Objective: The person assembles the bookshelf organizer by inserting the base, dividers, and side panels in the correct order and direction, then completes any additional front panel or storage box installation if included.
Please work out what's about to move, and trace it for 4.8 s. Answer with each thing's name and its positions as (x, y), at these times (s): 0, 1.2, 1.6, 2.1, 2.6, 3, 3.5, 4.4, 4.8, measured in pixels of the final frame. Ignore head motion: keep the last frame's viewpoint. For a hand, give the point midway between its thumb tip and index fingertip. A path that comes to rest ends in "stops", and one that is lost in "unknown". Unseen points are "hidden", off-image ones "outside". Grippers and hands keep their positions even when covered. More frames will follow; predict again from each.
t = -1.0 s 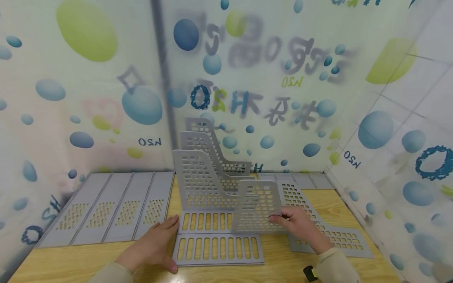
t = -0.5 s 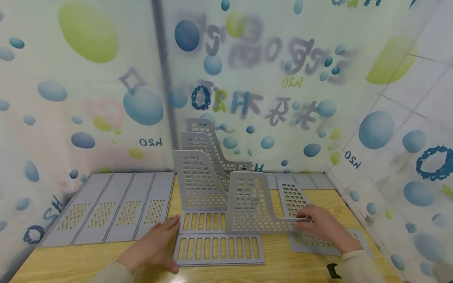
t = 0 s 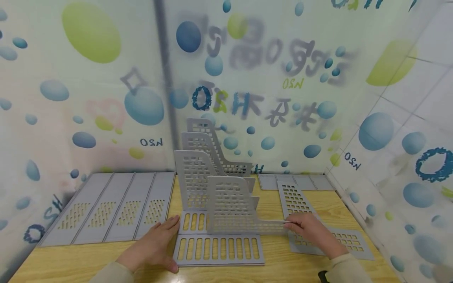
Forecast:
gray organizer base with dividers: (205, 198) (218, 199) (221, 195) stops
gray perforated divider panel: (236, 211) (200, 214) (204, 207) (204, 200) stops
gray perforated side panel: (301, 211) (301, 211) (303, 223) (298, 216) (291, 218) (294, 228) (257, 233) (225, 233) (220, 229)

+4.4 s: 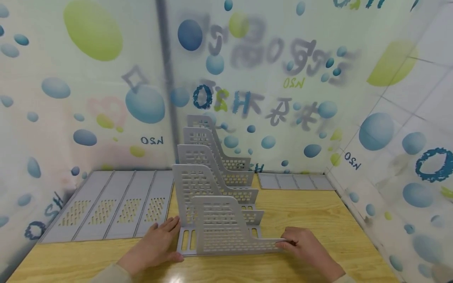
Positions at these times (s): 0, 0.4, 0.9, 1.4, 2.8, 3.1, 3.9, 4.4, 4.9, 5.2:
gray organizer base with dividers: (221, 190) (221, 190) (221, 190) (221, 190) (213, 184) (217, 187) (272, 205) (264, 207) (267, 208) (275, 207)
gray perforated divider panel: (202, 187) (202, 187) (202, 187) (202, 187) (196, 203) (200, 206) (265, 185) (262, 189) (263, 189) (271, 188)
gray perforated side panel: (225, 231) (221, 228) (204, 229) (204, 231) (185, 232) (192, 236) (277, 245) (266, 241) (269, 245) (279, 246)
gray four-section back panel: (115, 204) (115, 204) (115, 204) (115, 204) (115, 204) (115, 204) (115, 204) (116, 203) (129, 223) (146, 230)
left hand: (178, 241) (175, 240) (176, 241) (171, 216) (144, 181) (138, 184) (166, 208) (142, 210) (160, 226) (151, 231)
right hand: (279, 249) (274, 247) (259, 249) (264, 245) (245, 201) (260, 191) (303, 182) (296, 181) (300, 180) (312, 180)

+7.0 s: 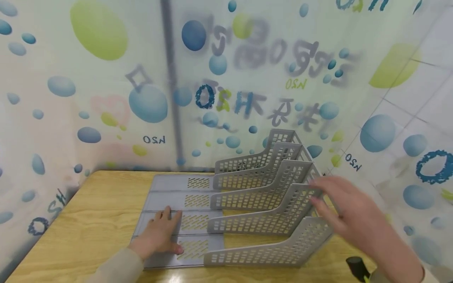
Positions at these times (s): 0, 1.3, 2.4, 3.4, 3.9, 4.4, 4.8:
gray organizer base with dividers: (276, 197) (276, 197) (275, 195) (275, 196) (275, 197) (278, 207) (277, 207)
gray perforated divider panel: (281, 219) (281, 219) (280, 218) (280, 219) (280, 220) (286, 232) (284, 232)
gray perforated side panel: (288, 250) (295, 242) (288, 249) (287, 250) (288, 251) (297, 268) (297, 266)
gray four-section back panel: (180, 214) (175, 211) (173, 211) (173, 211) (173, 211) (173, 224) (180, 226)
left hand: (178, 231) (173, 229) (201, 232) (206, 206) (206, 208) (204, 205) (209, 195)

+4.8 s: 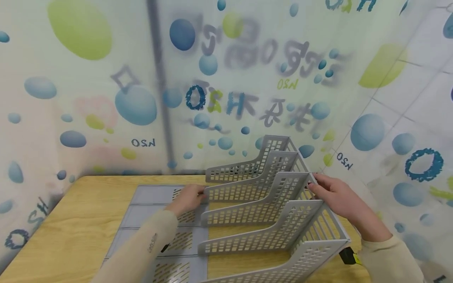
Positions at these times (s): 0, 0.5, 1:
gray perforated side panel: (292, 269) (293, 270) (305, 268)
left hand: (201, 198) (199, 202) (201, 177)

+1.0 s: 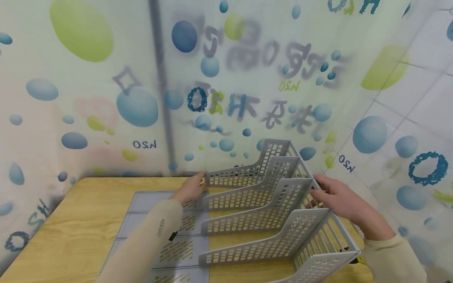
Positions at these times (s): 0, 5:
gray organizer base with dividers: (273, 215) (241, 210)
gray perforated divider panel: (282, 244) (249, 238)
gray perforated side panel: (308, 272) (266, 271)
gray four-section back panel: (173, 237) (211, 237)
left hand: (202, 178) (161, 226)

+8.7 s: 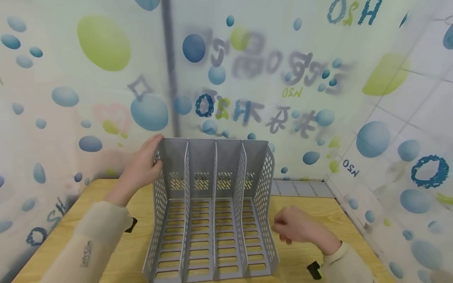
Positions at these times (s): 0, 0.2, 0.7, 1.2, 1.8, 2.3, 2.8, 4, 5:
gray perforated side panel: (157, 212) (157, 214) (157, 213) (158, 210) (161, 215) (164, 214) (162, 214) (165, 219) (161, 216)
gray four-section back panel: (213, 167) (213, 168) (213, 169) (213, 169) (219, 172) stops
left hand: (158, 145) (162, 142) (169, 148) (168, 152) (181, 152) (185, 153) (194, 143) (208, 155) (168, 143)
right hand: (271, 229) (273, 168) (256, 144) (252, 146) (254, 155) (256, 160) unknown

